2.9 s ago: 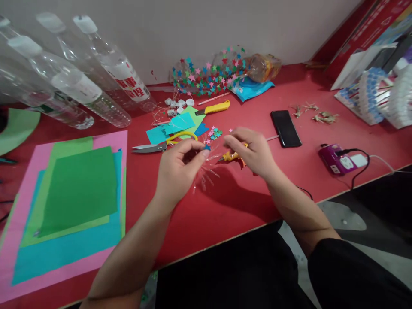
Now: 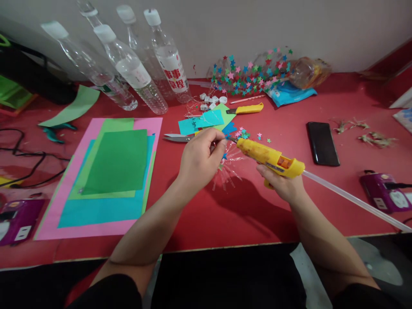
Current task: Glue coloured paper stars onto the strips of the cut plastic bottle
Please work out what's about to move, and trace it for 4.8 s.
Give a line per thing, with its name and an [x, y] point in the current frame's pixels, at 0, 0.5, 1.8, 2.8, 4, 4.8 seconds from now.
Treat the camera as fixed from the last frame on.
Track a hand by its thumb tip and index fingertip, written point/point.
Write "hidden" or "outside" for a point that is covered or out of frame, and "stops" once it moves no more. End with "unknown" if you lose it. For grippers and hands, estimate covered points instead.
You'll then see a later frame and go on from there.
yellow hot glue gun: [270, 160] [283, 144] [264, 157] stops
cut plastic bottle with star-tipped strips: [225, 167] [225, 167] [225, 167] [222, 162] [216, 162] [216, 158]
blue paper star: [229, 138] [226, 133] [252, 165] [234, 169] [226, 174] [226, 173]
left hand: [222, 141]/[225, 147] [222, 137]/[226, 143] [239, 160]/[240, 163] [217, 167]/[221, 165] [220, 172]/[226, 172] [219, 174]/[225, 173]
right hand: [252, 165]/[259, 170] [269, 152]/[271, 148] [258, 167]/[256, 170] [237, 169]/[239, 171] [235, 178]/[228, 176] [234, 177]/[228, 175]

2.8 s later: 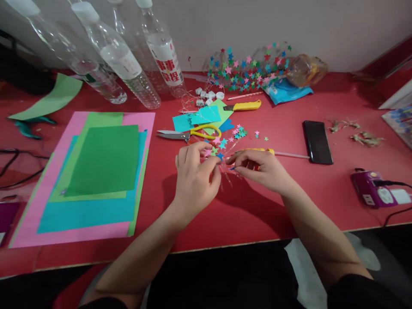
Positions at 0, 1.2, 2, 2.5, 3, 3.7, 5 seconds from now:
blue paper star: [233, 167] [224, 173] [225, 172] [224, 171] [223, 170] [223, 170] hidden
left hand: [215, 165]/[220, 163] [218, 171]/[224, 171] [217, 173]/[223, 172] [220, 175]/[224, 171] [219, 172]/[223, 171] [219, 169]/[221, 172] [219, 164]/[221, 167]
right hand: [236, 168]/[238, 170] [234, 177]/[227, 175] [233, 176]/[227, 174] [231, 175]/[226, 174] [229, 172]/[225, 170] [228, 170]/[226, 174] [229, 167]/[223, 166]

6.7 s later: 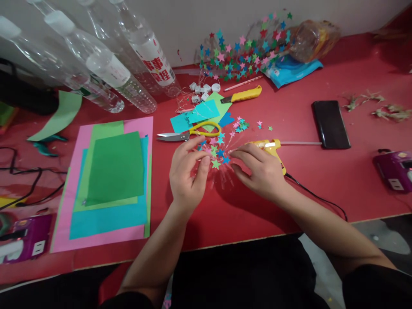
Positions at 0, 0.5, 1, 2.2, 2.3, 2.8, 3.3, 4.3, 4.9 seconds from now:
small green paper star: [270, 128] [270, 128] [270, 128] [270, 128] [270, 128] [271, 127] [269, 128] [255, 138] [248, 147]
left hand: [207, 158]/[213, 157] [198, 149]/[194, 138] [187, 143]/[187, 139] [192, 150]/[176, 141] [193, 150]/[177, 141] [192, 149]/[177, 141] [187, 140]/[178, 132] [253, 140]/[260, 146] [246, 146]/[244, 153]
right hand: [235, 163]/[229, 155] [244, 157]/[234, 151] [243, 154]/[231, 138] [280, 127]/[275, 129] [277, 128]/[274, 129] [273, 127]/[272, 126] [273, 130]/[269, 130] [261, 138]/[254, 139] [250, 146]/[249, 147]

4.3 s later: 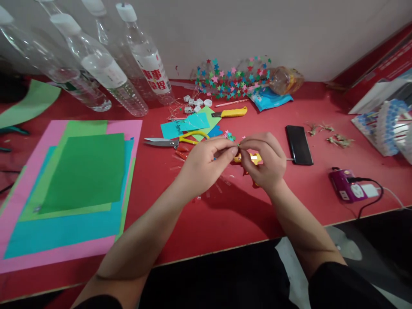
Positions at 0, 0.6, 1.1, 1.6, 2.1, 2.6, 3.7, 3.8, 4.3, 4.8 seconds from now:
cut plastic bottle with star-tipped strips: [211, 179] [211, 179] [211, 179] [211, 179] [211, 179] [211, 179] [205, 172] [206, 171] [206, 172] [209, 175]
blue paper star: [218, 161] [218, 161] [218, 161] [218, 161] [218, 161] [218, 161] [222, 160] [227, 153] [227, 157] [229, 166]
small green paper star: [239, 149] [234, 155] [229, 159] [221, 167] [214, 173] hidden hidden hidden hidden hidden
left hand: [237, 150]/[242, 156] [232, 155]/[230, 161] [224, 159]/[225, 166] [182, 138]/[180, 146] [214, 176]/[215, 183] [173, 165]/[172, 161] [202, 175]/[199, 165] [205, 174]/[200, 165] [205, 173]/[199, 167] [208, 176]/[203, 163]
right hand: [243, 149]/[238, 150] [235, 155]/[234, 156] [229, 155]/[233, 160] [228, 166]/[225, 168] [218, 169]/[220, 175] [251, 135]/[243, 134] [220, 163]/[219, 164] [222, 161]/[223, 165] [228, 165]/[223, 158] [237, 163]/[223, 165]

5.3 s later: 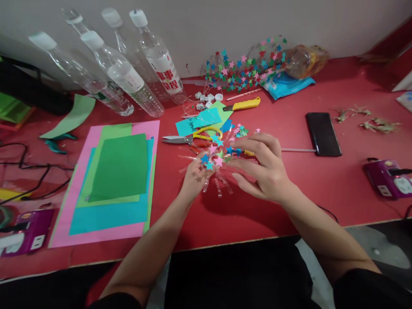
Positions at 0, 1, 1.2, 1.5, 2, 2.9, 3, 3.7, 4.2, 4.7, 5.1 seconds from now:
cut plastic bottle with star-tipped strips: [216, 166] [212, 162] [211, 163] [213, 164] [211, 159] [217, 165] [218, 166] [213, 161] [214, 161] [215, 163] [217, 163]
blue paper star: hidden hidden hidden hidden [230, 138] [241, 149] [243, 152] [234, 141] [236, 142] [237, 144] [240, 144]
right hand: [235, 173]/[226, 167] [229, 179]/[221, 168] [229, 179]/[222, 167] [229, 172]/[223, 159] [234, 169]/[231, 168] [235, 164]/[233, 169] [235, 164]/[233, 169] [230, 167]/[227, 162] [229, 167]/[228, 162] [229, 166]/[226, 166] [235, 164]/[230, 169]

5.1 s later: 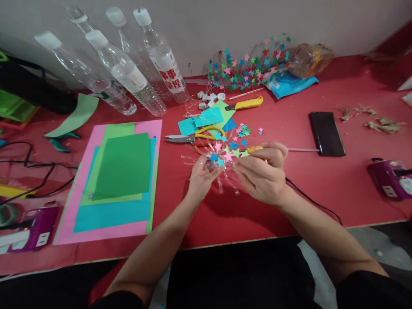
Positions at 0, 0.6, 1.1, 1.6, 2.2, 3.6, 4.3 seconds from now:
cut plastic bottle with star-tipped strips: [222, 161] [221, 162] [221, 161] [219, 162] [212, 158] [215, 161] [219, 162]
blue paper star: [245, 143] [242, 143] [242, 144] [240, 144] [228, 143] [228, 145] [231, 145]
left hand: [225, 167]/[216, 157] [223, 166]/[214, 157] [225, 166]/[215, 156] [225, 165]/[217, 159] [218, 164]/[206, 163] [192, 166]/[195, 154] [198, 123]/[188, 116]
right hand: [238, 163]/[233, 169] [235, 167]/[231, 164] [235, 165]/[235, 164] [239, 170]/[237, 168] [232, 161]/[233, 158] [243, 158]/[236, 158] [262, 130]/[258, 132]

